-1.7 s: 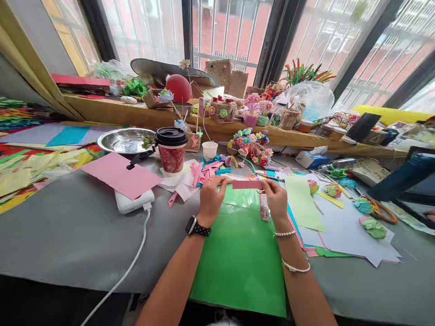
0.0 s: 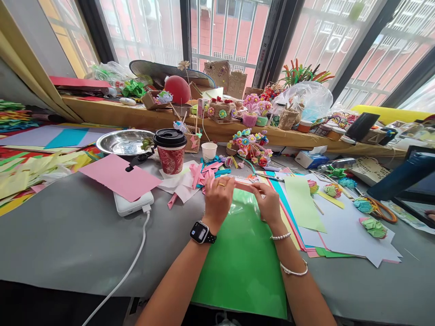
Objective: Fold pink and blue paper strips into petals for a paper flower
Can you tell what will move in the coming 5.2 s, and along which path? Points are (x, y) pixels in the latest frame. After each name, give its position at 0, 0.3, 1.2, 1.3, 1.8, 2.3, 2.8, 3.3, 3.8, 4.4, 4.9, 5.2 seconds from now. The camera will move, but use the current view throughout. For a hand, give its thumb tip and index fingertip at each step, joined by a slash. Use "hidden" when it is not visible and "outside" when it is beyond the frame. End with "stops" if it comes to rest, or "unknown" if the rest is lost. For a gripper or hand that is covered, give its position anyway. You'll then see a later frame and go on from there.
small pink paper strip: (243, 184) (241, 184) (240, 189) (241, 189) (243, 192) (246, 194) (241, 200) (242, 199) (242, 200) (238, 201) (241, 206) (241, 207)
left hand: (232, 186)/(234, 178) (236, 191)/(238, 193) (244, 194)/(241, 183) (244, 195)/(242, 183) (248, 196)/(246, 186) (245, 192)/(246, 185) (241, 189)/(243, 193) (238, 185)/(234, 198) (240, 186)/(241, 192) (239, 186)/(235, 180) (244, 193)/(240, 182) (245, 194)/(240, 183)
right hand: (253, 187)/(249, 186) (247, 190)/(243, 190) (251, 187)/(249, 191) (251, 187)/(249, 191) (248, 189)/(246, 189) (251, 187)/(249, 188) (249, 190)/(247, 184) (249, 192)/(241, 184) (248, 192)/(240, 185) (247, 193)/(237, 187) (247, 190)/(242, 192) (247, 191)/(243, 193)

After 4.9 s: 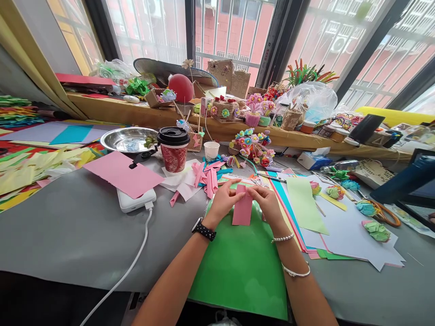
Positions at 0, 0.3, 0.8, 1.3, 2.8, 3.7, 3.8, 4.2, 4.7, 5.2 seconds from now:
small pink paper strip: (243, 206) (242, 207) (244, 210) (241, 207) (244, 177) (243, 178) (243, 178) (239, 175) (241, 177) (245, 178)
left hand: (247, 193)/(242, 182) (247, 193)/(242, 182) (248, 196)/(243, 182) (246, 192)/(240, 181) (236, 182)/(225, 174) (240, 185)/(239, 191) (240, 184)/(239, 191) (239, 185)/(238, 187) (239, 186)/(234, 183) (243, 189)/(235, 180)
right hand: (249, 189)/(244, 192) (249, 190)/(244, 193) (248, 191)/(246, 195) (248, 190)/(244, 192) (257, 184)/(256, 186) (240, 194)/(238, 197) (240, 194)/(238, 197) (242, 191)/(240, 196) (246, 193)/(239, 188) (245, 192)/(243, 193)

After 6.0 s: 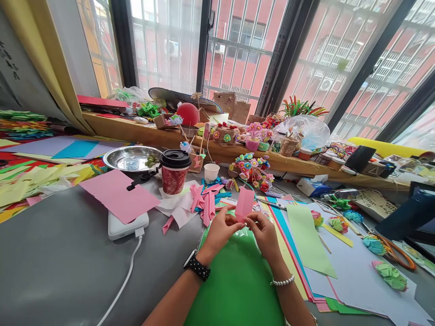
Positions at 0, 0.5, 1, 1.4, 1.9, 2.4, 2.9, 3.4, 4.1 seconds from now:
small pink paper strip: (244, 205) (242, 203) (243, 204) (244, 204) (247, 203) (250, 211) (248, 225) (239, 236) (246, 236)
left hand: (246, 224)/(237, 209) (246, 222)/(236, 208) (247, 222)/(236, 210) (247, 224)/(235, 210) (244, 221)/(231, 210) (235, 210)/(225, 202) (234, 215)/(222, 205) (229, 208)/(220, 201) (238, 215)/(230, 205)
right hand: (246, 218)/(246, 221) (246, 218)/(244, 220) (246, 219)/(246, 227) (248, 216)/(248, 229) (250, 215)/(248, 224) (252, 215)/(253, 223) (254, 215)/(252, 213) (241, 224)/(240, 224) (245, 220)/(242, 217)

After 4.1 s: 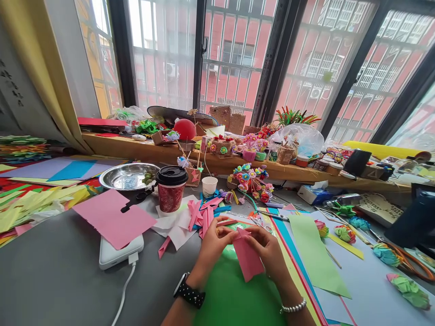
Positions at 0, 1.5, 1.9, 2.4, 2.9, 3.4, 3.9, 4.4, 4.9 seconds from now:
small pink paper strip: (248, 254) (241, 259) (246, 260) (249, 261) (249, 262) (248, 263) (247, 262) (255, 261) (245, 260)

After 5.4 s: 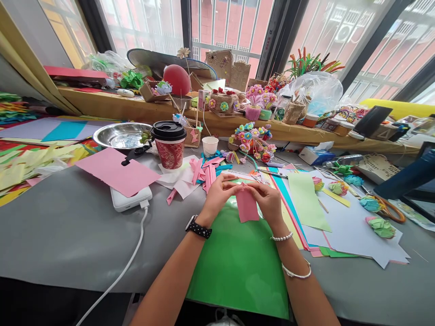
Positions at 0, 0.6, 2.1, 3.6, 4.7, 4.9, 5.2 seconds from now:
small pink paper strip: (247, 204) (244, 205) (242, 212) (246, 211) (242, 215) (241, 219) (242, 219)
left hand: (244, 187)/(237, 178) (245, 190)/(245, 191) (247, 191)/(247, 194) (249, 191)/(248, 197) (250, 194)/(244, 202) (251, 197)/(242, 205) (252, 198)/(239, 205)
right hand: (248, 188)/(244, 186) (248, 186)/(245, 188) (250, 186)/(252, 199) (248, 186)/(249, 195) (248, 187)/(248, 194) (247, 188)/(251, 199) (246, 187)/(254, 200)

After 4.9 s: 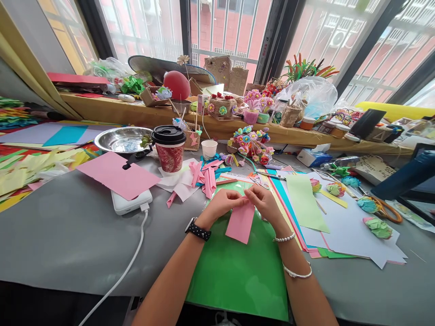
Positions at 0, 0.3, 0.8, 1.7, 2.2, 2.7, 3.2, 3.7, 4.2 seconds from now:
small pink paper strip: (241, 221) (241, 221) (242, 221) (240, 215) (241, 172) (225, 179) (223, 178) (244, 195) (243, 199)
left hand: (250, 199)/(241, 208) (250, 200)/(238, 207) (249, 199)/(239, 206) (248, 196)/(243, 197) (226, 175)/(222, 171) (242, 188)/(240, 183) (240, 187)/(236, 187) (249, 207)/(246, 209) (244, 188)/(245, 190)
right hand: (246, 191)/(250, 201) (245, 189)/(253, 202) (243, 191)/(254, 203) (245, 190)/(248, 197) (254, 182)/(253, 185) (240, 192)/(240, 197) (249, 184)/(244, 193) (249, 186)/(248, 183) (249, 187)/(249, 184)

